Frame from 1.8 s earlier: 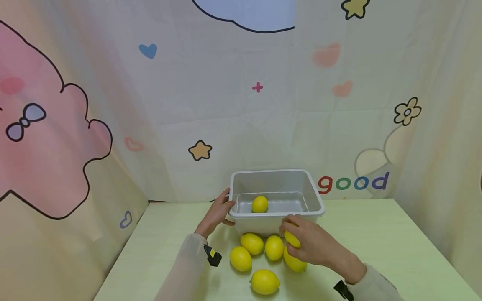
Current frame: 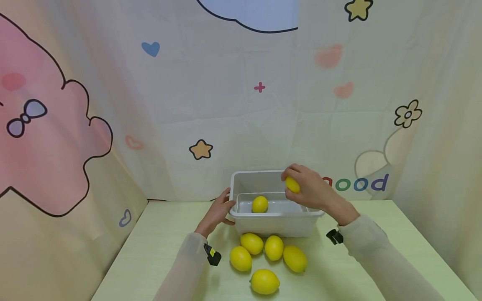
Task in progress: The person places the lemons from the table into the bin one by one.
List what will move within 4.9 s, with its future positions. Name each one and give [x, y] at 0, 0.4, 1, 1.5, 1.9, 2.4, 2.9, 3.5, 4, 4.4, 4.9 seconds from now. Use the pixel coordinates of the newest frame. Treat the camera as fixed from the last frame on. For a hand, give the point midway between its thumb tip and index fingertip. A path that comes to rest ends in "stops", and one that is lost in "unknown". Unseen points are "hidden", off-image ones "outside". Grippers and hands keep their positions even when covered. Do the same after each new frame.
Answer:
yellow lemon: [294, 185] [293, 178] [293, 174] [294, 171] [292, 170] [293, 173] [295, 182] [295, 197] [294, 205] [294, 211] [294, 211]
right hand: [284, 184] [283, 179] [285, 175] [287, 172] [286, 173] [286, 177] [286, 183] [287, 186] [285, 183] [285, 184] [286, 190]

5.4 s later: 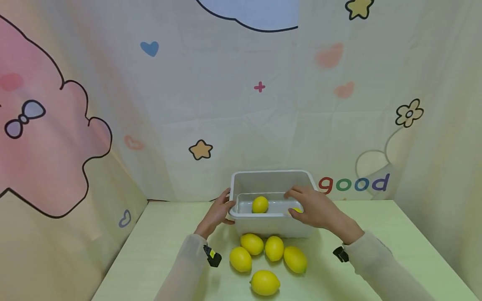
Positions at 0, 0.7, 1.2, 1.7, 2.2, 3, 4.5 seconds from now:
right hand: [286, 203] [288, 225] [289, 240] [287, 248] [286, 253] [287, 255] [286, 248]

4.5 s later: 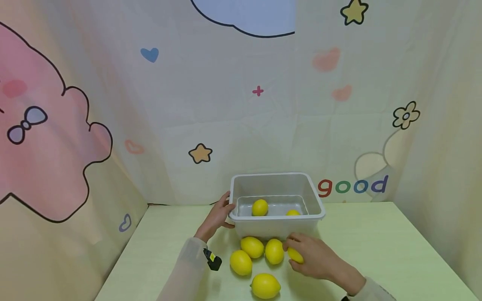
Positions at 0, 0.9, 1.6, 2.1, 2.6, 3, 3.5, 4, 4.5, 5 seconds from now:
yellow lemon: [297, 255] [295, 231] [294, 209] [294, 193] [292, 182] [290, 174] [288, 170] [285, 168] [286, 169] [288, 174]
right hand: [286, 250] [285, 226] [283, 207] [284, 193] [283, 181] [282, 174] [281, 172] [279, 171] [280, 171] [282, 177]

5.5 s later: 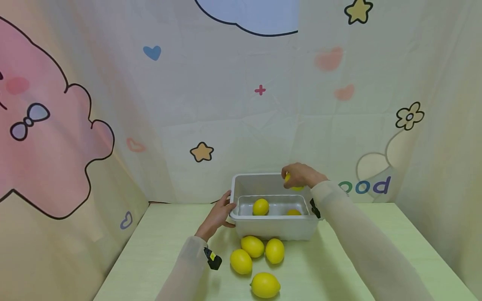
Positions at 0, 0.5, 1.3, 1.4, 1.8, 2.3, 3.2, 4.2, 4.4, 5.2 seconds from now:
yellow lemon: [293, 181] [297, 187] [283, 211] stops
right hand: [284, 181] [286, 182] [283, 179] [283, 179] [287, 180] [301, 180] [315, 188] [314, 192] stops

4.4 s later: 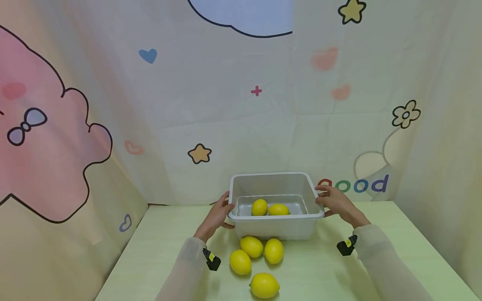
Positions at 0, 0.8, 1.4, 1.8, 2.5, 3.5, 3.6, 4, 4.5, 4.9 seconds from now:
left hand: [236, 193] [234, 192] [233, 196] [242, 206] [261, 236] [279, 274] [280, 278] [281, 286] [279, 287] [276, 276]

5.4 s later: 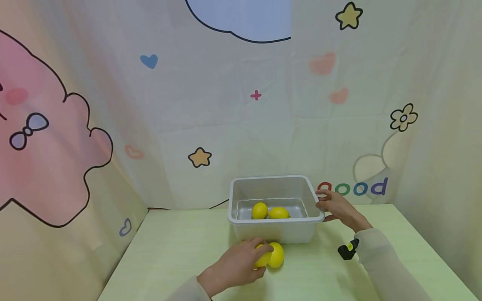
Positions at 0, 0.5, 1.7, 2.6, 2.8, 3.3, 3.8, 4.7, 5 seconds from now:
yellow lemon: [261, 256] [253, 231] [251, 193] [246, 181] [246, 182] [247, 186] [247, 190] [252, 219] hidden
left hand: [269, 252] [263, 228] [260, 193] [253, 182] [254, 183] [256, 186] [257, 187] [252, 186] [250, 186]

